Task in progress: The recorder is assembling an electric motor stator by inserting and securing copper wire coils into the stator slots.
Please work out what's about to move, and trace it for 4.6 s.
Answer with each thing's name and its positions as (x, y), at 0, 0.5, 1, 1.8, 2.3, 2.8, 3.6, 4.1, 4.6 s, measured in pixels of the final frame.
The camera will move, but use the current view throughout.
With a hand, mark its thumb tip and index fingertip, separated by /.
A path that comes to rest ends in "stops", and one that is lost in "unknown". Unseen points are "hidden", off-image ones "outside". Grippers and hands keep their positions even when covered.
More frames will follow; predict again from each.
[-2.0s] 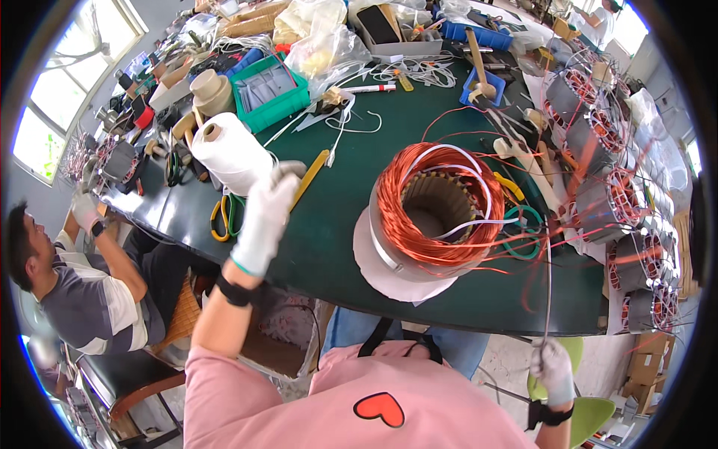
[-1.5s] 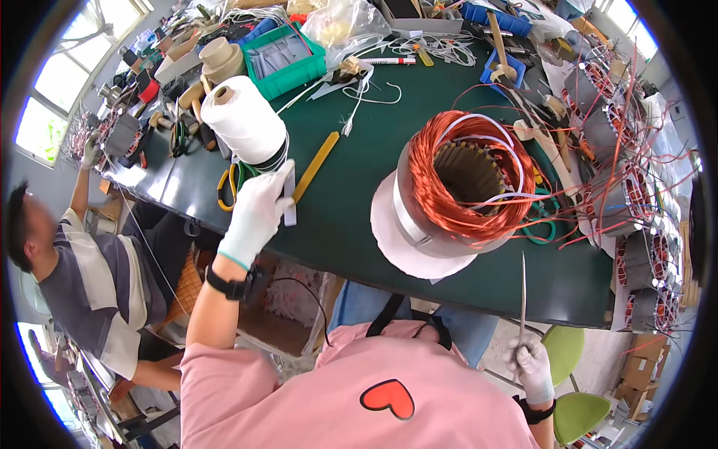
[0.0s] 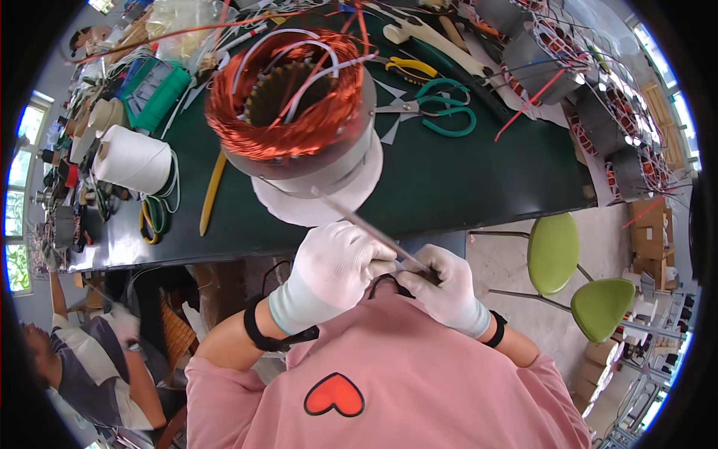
stator with copper windings: (294, 112) (294, 112) (286, 93) (284, 91) (306, 101) (303, 103) (280, 80) (280, 97) (262, 93)
long metal rod: (393, 245) (452, 205) (463, 162) (435, 144) (440, 175) (462, 181) (491, 189) (438, 180) (398, 150)
white insulation paper strip: hidden (311, 156) (341, 127) (333, 92) (375, 159) (358, 154) (319, 144) (332, 146) (323, 105)
left hand: (389, 263)/(389, 255) (285, 179)/(276, 149) (322, 170)/(333, 147) (348, 133)/(344, 122) (319, 56)/(325, 36) (321, 44)/(323, 23) (298, 182)/(306, 147) (309, 184)/(310, 164) (319, 144)/(325, 133)
right hand: (400, 275)/(411, 276) (489, 245)/(474, 217) (507, 199)/(477, 160) (457, 155)/(433, 160) (425, 184)/(419, 186) (434, 187)/(434, 179) (511, 215)/(494, 188) (483, 209)/(443, 167) (412, 157)/(394, 167)

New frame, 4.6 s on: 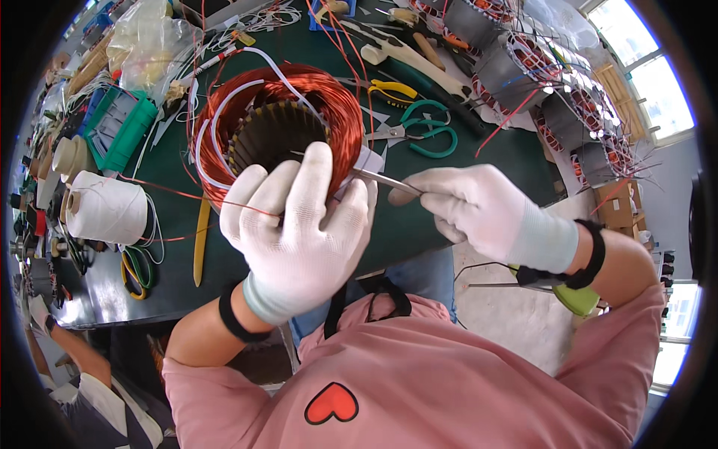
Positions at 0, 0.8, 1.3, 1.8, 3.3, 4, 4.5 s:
stator with copper windings: (280, 140) (295, 144) (295, 146) (280, 150) (287, 162) (282, 171) (313, 190)
long metal rod: (409, 189) (402, 193) (398, 196) (468, 221) (436, 201) (405, 203) hidden
white insulation paper strip: (367, 164) (356, 174) (351, 179) (285, 225) (380, 180) (360, 215) hidden
left hand: (338, 191)/(354, 185) (309, 94)/(327, 66) (164, 134)/(149, 80) (258, 247)/(252, 225) (350, 189)/(349, 197) (293, 114)/(318, 87) (306, 118)/(326, 86)
right hand: (426, 197)/(404, 204) (451, 233)/(440, 224) (413, 214)/(403, 208) (489, 235)/(465, 220) (452, 209)/(434, 199) (415, 210)/(411, 226) (421, 255)/(410, 245)

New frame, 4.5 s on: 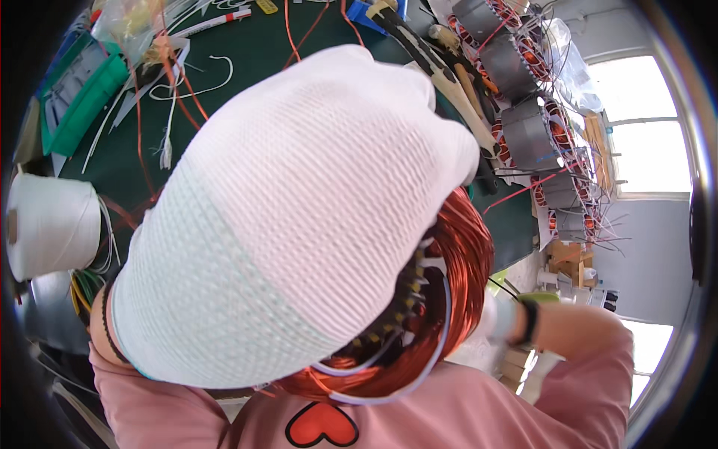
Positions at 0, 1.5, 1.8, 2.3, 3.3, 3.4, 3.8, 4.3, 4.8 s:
stator with copper windings: (393, 297) (397, 295) (397, 295) (397, 295) (369, 260) (368, 254) (367, 260) (355, 270) (329, 238)
long metal rod: hidden (444, 293) (457, 307) (261, 384) (470, 286) (467, 279) (459, 285) (453, 302) (421, 288)
white insulation paper strip: hidden (535, 149) (459, 312) (381, 406) (426, 277) (432, 271) (450, 276) (418, 276) (395, 277)
left hand: (388, 190)/(428, 155) (532, 150)/(531, 94) unknown
right hand: (427, 313)/(419, 303) (464, 312)/(443, 311) (467, 318)/(450, 315) (335, 352)/(284, 329) (507, 306)/(484, 285) (498, 300)/(476, 281) (468, 295)/(453, 290) (450, 315)/(440, 302) (428, 305)/(419, 294)

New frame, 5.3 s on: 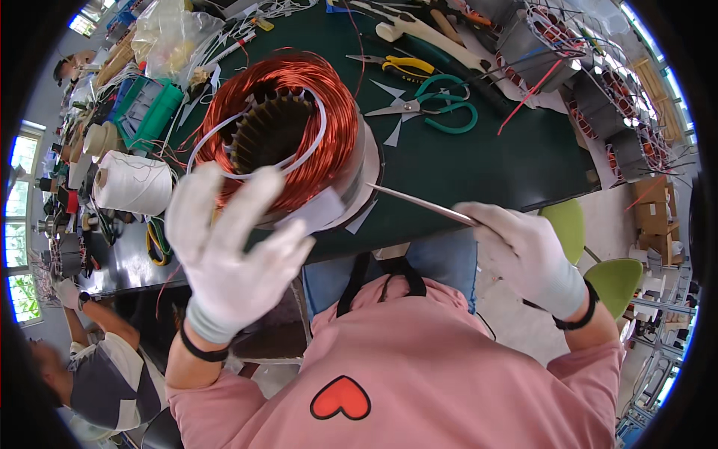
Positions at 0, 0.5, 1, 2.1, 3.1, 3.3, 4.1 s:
stator with copper windings: (284, 144) (294, 134) (301, 128) (299, 126) (307, 141) (310, 130) (300, 139)
long metal rod: (460, 217) (443, 215) (471, 191) (412, 178) (423, 181) (426, 159) (458, 244)
white insulation paper strip: (314, 212) (357, 188) (398, 152) (415, 153) (406, 182) (385, 144) (321, 202)
left hand: (286, 238)/(285, 225) (316, 215)/(322, 203) (373, 175)/(373, 168) (365, 192)/(372, 152) (294, 82)/(315, 61) (245, 83)/(264, 47) (283, 231)/(279, 207)
right hand: (476, 238)/(460, 214) (501, 250)/(452, 209) (496, 210)/(476, 189) (442, 200)/(426, 212) (428, 193)/(416, 185) (439, 177)/(432, 166) (492, 263)/(476, 233)

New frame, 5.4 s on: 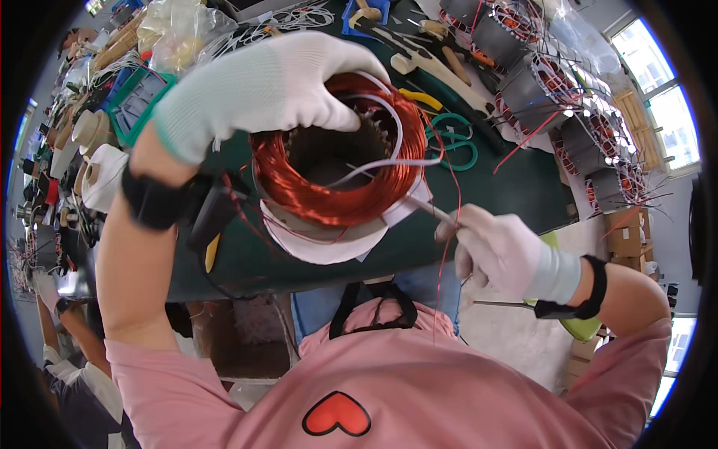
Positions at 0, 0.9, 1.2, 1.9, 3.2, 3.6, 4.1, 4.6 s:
stator with copper windings: (337, 159) (335, 167) (326, 135) (326, 154) (330, 145) (342, 130) (358, 145) (358, 145)
long metal rod: (440, 214) (427, 202) (446, 189) (388, 264) (471, 239) (422, 185) (417, 189) (542, 135)
white insulation paper strip: (406, 203) (412, 208) (417, 174) (353, 278) (375, 207) (394, 186) (384, 188) (356, 256)
left hand: (347, 115)/(375, 84) (331, 105)/(341, 81) (391, 221)/(408, 195) (341, 282)/(338, 280) (342, 237)/(353, 218) (367, 193)/(385, 158) (328, 177)/(335, 154) (334, 266)/(331, 272)
right hand: (463, 233)/(447, 240) (442, 223)/(432, 209) (457, 204)/(449, 192) (403, 273)/(388, 249) (500, 261)/(474, 231) (454, 213)/(425, 176) (441, 221)/(419, 182) (484, 142)/(482, 113)

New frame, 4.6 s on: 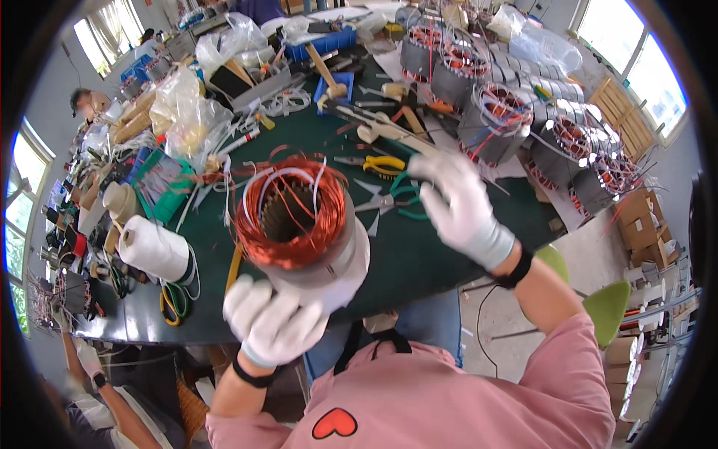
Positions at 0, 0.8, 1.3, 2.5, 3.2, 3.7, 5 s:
long metal rod: (466, 171) (424, 177) stops
left hand: (311, 307)/(306, 310) (282, 301)/(243, 254) (297, 153)/(302, 153) (111, 306)/(123, 287) (164, 255)/(121, 249) (157, 241)/(126, 222) (135, 174)/(133, 191)
right hand: (426, 190)/(416, 167) (395, 273)/(385, 236) (309, 179)/(280, 145) (452, 233)/(443, 220) (434, 257)/(424, 246) (432, 259)/(423, 251) (430, 258)/(422, 252)

